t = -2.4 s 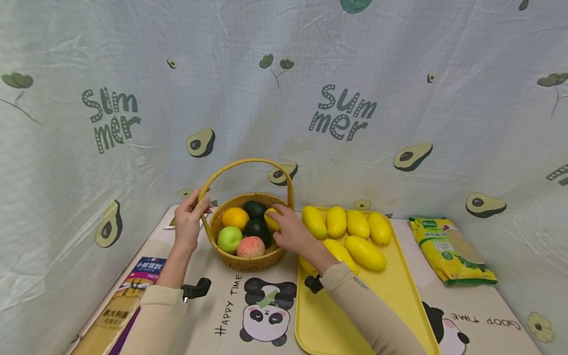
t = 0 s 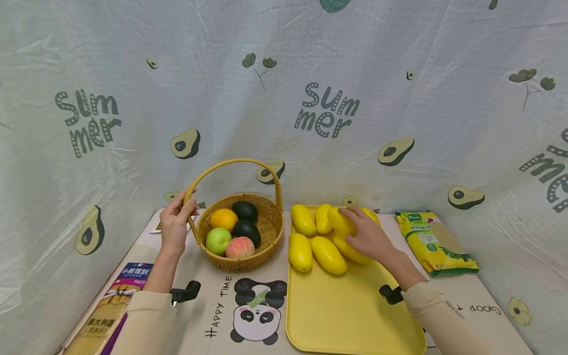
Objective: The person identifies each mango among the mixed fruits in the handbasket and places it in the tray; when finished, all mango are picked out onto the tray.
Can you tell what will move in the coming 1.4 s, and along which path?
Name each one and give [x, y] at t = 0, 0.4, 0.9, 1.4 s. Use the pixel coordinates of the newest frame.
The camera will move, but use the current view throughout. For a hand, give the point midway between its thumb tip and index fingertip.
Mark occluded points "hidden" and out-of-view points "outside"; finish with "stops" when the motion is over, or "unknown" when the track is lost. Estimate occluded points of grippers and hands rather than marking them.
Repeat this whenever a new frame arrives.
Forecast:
yellow mango: [342, 222] [359, 228] [369, 240] [372, 251]
right hand: [340, 223] [357, 228] [368, 237] [371, 245]

